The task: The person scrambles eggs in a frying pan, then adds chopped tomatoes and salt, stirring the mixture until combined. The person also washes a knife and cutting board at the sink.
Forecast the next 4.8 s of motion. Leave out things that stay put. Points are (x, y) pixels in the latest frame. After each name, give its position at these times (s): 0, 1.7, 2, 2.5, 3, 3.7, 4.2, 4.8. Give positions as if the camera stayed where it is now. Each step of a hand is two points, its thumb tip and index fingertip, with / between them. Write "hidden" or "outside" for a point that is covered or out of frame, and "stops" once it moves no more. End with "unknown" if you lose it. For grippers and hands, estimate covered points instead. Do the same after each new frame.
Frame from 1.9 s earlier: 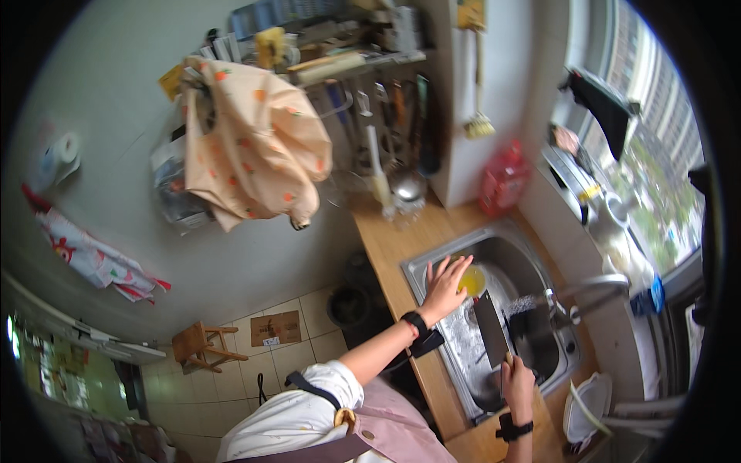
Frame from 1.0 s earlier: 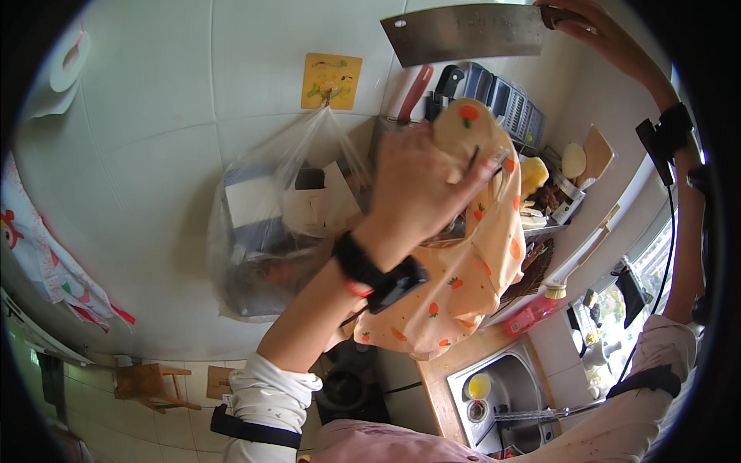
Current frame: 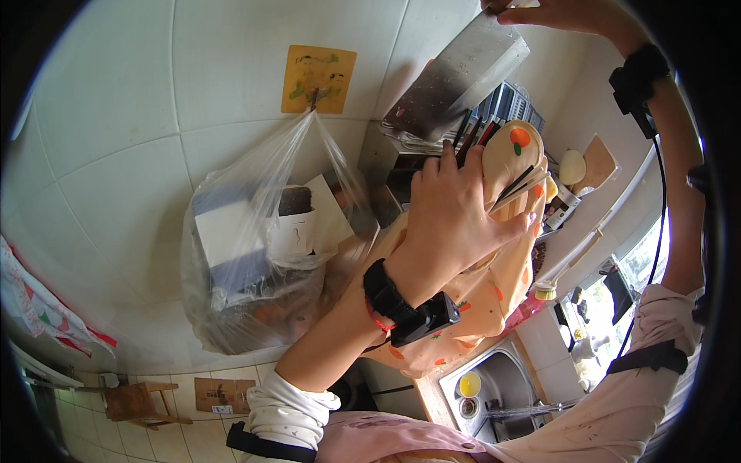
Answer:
peach carrot-print cloth: (486, 272) (454, 305) stops
wooden cutting board: outside outside outside outside (520, 444) (495, 402) (517, 407) (531, 411)
faucet lever handle: hidden hidden (541, 403) (541, 403) (541, 403) (541, 403) (537, 401) (566, 411)
left hand: (519, 220)/(480, 158) (462, 434)/(466, 426) outside/(478, 462) (484, 458)/(476, 459) (483, 391)/(478, 400) (502, 364)/(499, 367) (511, 384)/(504, 384) (524, 389)/(519, 394)

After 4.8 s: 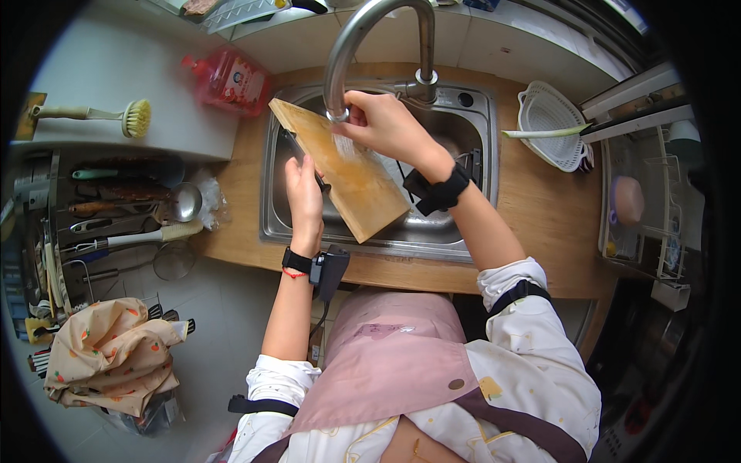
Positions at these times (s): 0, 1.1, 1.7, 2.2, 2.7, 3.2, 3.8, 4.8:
wooden cutting board: (345, 174) (355, 169) (363, 144) (347, 174) (330, 176) (323, 237) hidden (679, 199)
curved steel faucet spout: (357, 25) (354, 30) (414, 54) (398, 11) stops
left hand: (306, 154)/(313, 165) (320, 139)/(329, 144) (348, 118)/(355, 125) (299, 157)/(309, 159) (273, 157)/(304, 146) unknown
right hand: (335, 128)/(343, 114) (342, 129)/(340, 117) (413, 142)/(398, 141) (395, 118)/(398, 115) (401, 236)/(391, 191) (444, 292)/(464, 286) unknown

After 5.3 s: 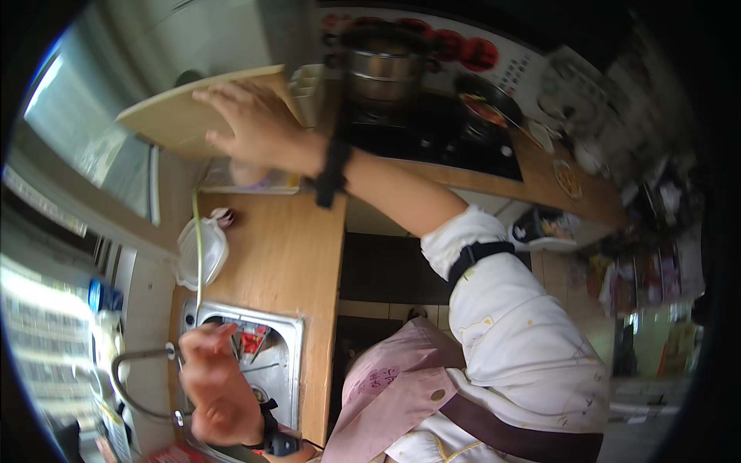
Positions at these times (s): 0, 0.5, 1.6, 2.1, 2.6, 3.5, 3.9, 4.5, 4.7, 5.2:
wooden cutting board: (203, 116) (274, 108) stops
wooden-handled spatula: (515, 125) (515, 125) (512, 105) (522, 117) (506, 103) (510, 109) (508, 102) (525, 94) (515, 84) (502, 80)
left hand: (205, 426)/(223, 381) (486, 181)/(489, 186) (495, 149)/(496, 157) (496, 146)/(495, 155) (496, 146)/(497, 155) (497, 144)/(498, 154) (495, 145)/(497, 156) (451, 152)/(451, 151) stops
right hand: (222, 128)/(211, 94) (529, 147)/(533, 132) (527, 115)/(522, 107) (547, 129)/(539, 120) (531, 119)/(523, 109) (534, 120)/(525, 111) (532, 116)/(523, 105) (558, 104)/(554, 96) (553, 93)/(549, 85) (538, 87)/(533, 79)

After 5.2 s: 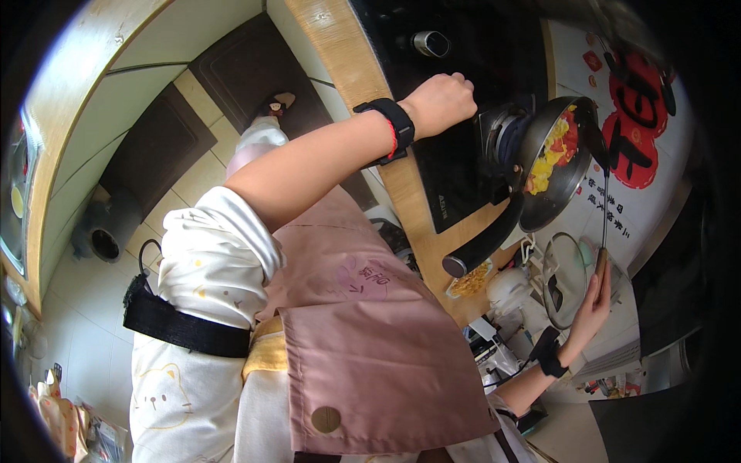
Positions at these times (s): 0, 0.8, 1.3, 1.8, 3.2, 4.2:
wooden-handled spatula: (606, 203) (563, 253) (566, 219) (578, 324) (579, 258) (577, 308)
black frying pan: (556, 162) (562, 170) (566, 176) (562, 171) (551, 156) (543, 146)
left hand: (448, 106)/(451, 105) (481, 236)/(459, 220) (475, 216)/(460, 215) (473, 204)/(464, 205) (475, 209)/(464, 206) (468, 204)/(459, 202)
right hand: (595, 274)/(606, 261) (573, 285)/(566, 284) (547, 246)/(542, 234) (516, 329)/(538, 317) (567, 269)/(561, 269) (526, 310)/(545, 293)

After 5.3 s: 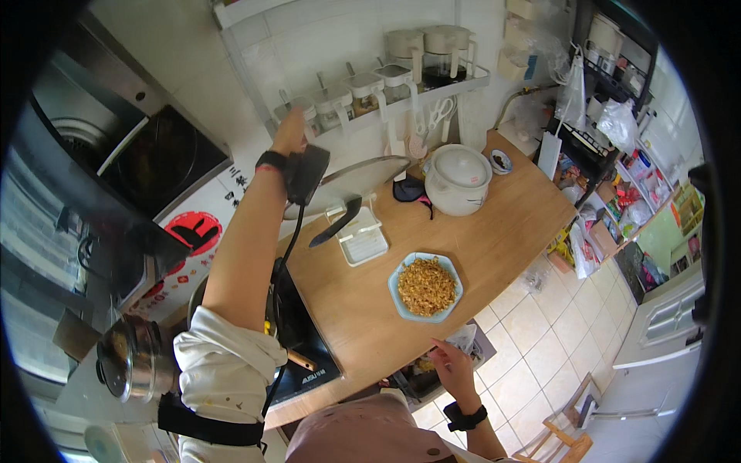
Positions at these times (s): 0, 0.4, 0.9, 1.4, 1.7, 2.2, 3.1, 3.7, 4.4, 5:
white flip-lid salt jar: (296, 113) (284, 92) (264, 355) (213, 417) (206, 417) (205, 399) (197, 407) (203, 401) (209, 402) (218, 385)
small metal spoon: (284, 97) (273, 65) (274, 337) (203, 419) (200, 408) (197, 382) (174, 309) (172, 404) (198, 371) (205, 379)
left hand: (310, 131)/(306, 112) (273, 93)/(277, 104) (227, 361)/(247, 373) (208, 444)/(214, 430) (203, 442)/(209, 428) (200, 423)/(209, 410) (193, 430)/(203, 429) (199, 426)/(205, 415) (204, 427)/(210, 416) (204, 407)/(217, 398)
right hand: (433, 354)/(432, 340) (400, 350)/(397, 337) (279, 313)/(271, 291) (195, 402)/(202, 406) (193, 386)/(198, 393) (192, 364)/(196, 369) (174, 290)/(175, 292) (177, 391)/(176, 390) (190, 336)/(194, 346) (204, 367)/(196, 343)

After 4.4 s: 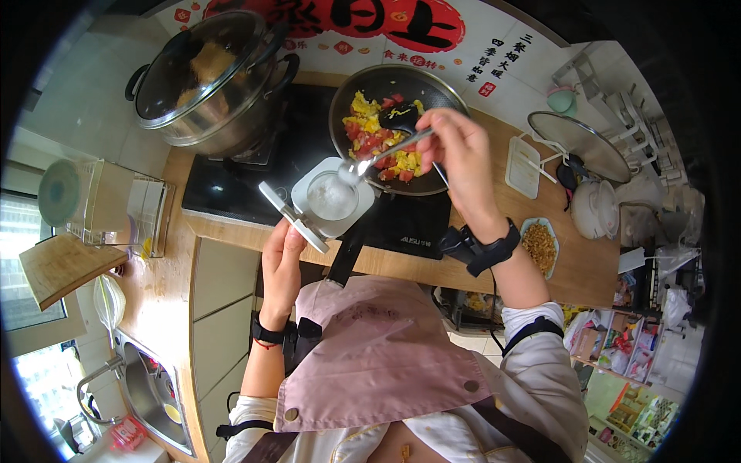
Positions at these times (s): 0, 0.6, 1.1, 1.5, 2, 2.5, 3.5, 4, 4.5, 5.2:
wooden-handled spatula: (433, 164) (433, 164) (433, 164) (433, 164) (433, 164) (464, 172) (433, 201) (435, 134) (470, 230) (465, 196)
white flip-lid salt jar: (331, 198) (384, 187) (617, 157) (616, 75) (593, 68) (589, 74) hidden hidden hidden hidden
small metal spoon: (384, 153) (410, 174) (634, 132) (627, 62) hidden hidden hidden hidden hidden hidden
left hand: (294, 227)/(308, 216) (340, 203)/(358, 201) (591, 138)/(591, 162) (611, 71)/(613, 82) (581, 81)/(583, 76) (369, 249)/(354, 221) (364, 246)/(362, 241) (360, 244)/(360, 247) (360, 247)/(354, 226) (360, 247)/(354, 225)
right hand: (438, 112)/(419, 124) (433, 161)/(442, 126) (574, 289)/(572, 276) (546, 316)/(541, 308) (536, 291)/(536, 284) (447, 211)/(455, 185) (506, 232)/(499, 207) (477, 161)/(475, 143) (527, 238)/(523, 211) (523, 222)/(519, 199)

